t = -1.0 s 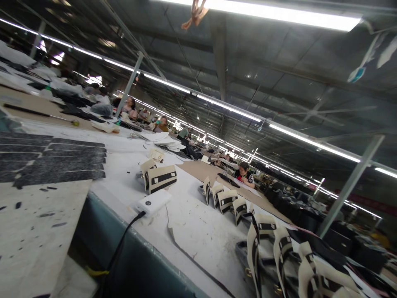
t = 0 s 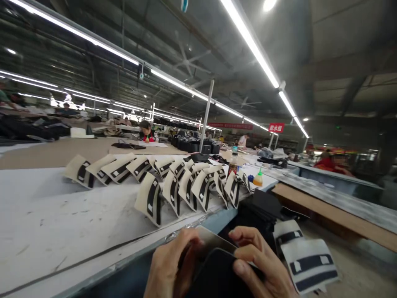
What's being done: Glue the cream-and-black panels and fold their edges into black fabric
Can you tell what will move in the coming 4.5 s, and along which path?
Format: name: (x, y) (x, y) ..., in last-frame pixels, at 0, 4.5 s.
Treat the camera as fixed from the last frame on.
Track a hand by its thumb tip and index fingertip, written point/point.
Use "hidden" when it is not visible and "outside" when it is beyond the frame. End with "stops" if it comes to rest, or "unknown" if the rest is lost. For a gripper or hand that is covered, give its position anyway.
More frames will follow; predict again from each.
cream-and-black panel with black fabric backing: (217, 267) (214, 286)
left hand: (199, 244)/(200, 253) (211, 251)/(213, 236)
right hand: (234, 255)/(232, 268) (239, 273)/(242, 292)

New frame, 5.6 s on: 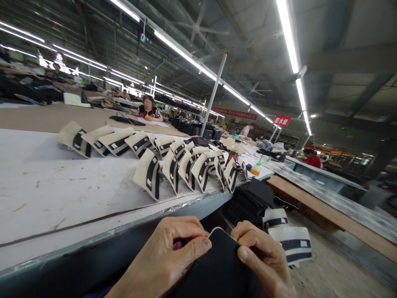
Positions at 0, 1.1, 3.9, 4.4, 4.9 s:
cream-and-black panel with black fabric backing: (216, 267) (211, 259) (210, 262) (217, 252) (219, 246)
left hand: (213, 237)/(212, 264) (201, 228)/(203, 251) unknown
right hand: (239, 247)/(242, 265) (226, 234)/(224, 244) (230, 229)/(224, 234) (221, 222)/(220, 230) (233, 242)/(224, 225)

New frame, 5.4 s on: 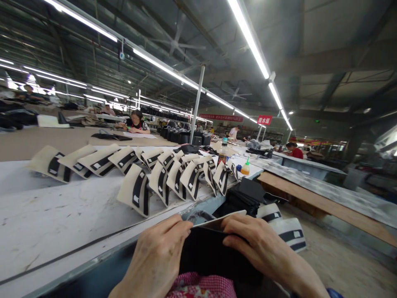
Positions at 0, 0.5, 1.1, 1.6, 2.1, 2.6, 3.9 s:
cream-and-black panel with black fabric backing: (208, 251) (210, 265) (210, 264) (203, 259) (202, 256) (205, 254) (214, 250)
left hand: (184, 224)/(192, 235) (186, 240)/(198, 250) (183, 243)/(199, 248) (183, 240)/(200, 238) (192, 228)/(202, 233) (188, 231)/(198, 233) (196, 243)/(214, 231)
right hand: (224, 239)/(227, 246) (224, 233)/(230, 241) (220, 228)/(229, 236) (216, 234)/(224, 243) (229, 251)/(213, 236) (231, 227)/(235, 228) (221, 215)/(227, 223)

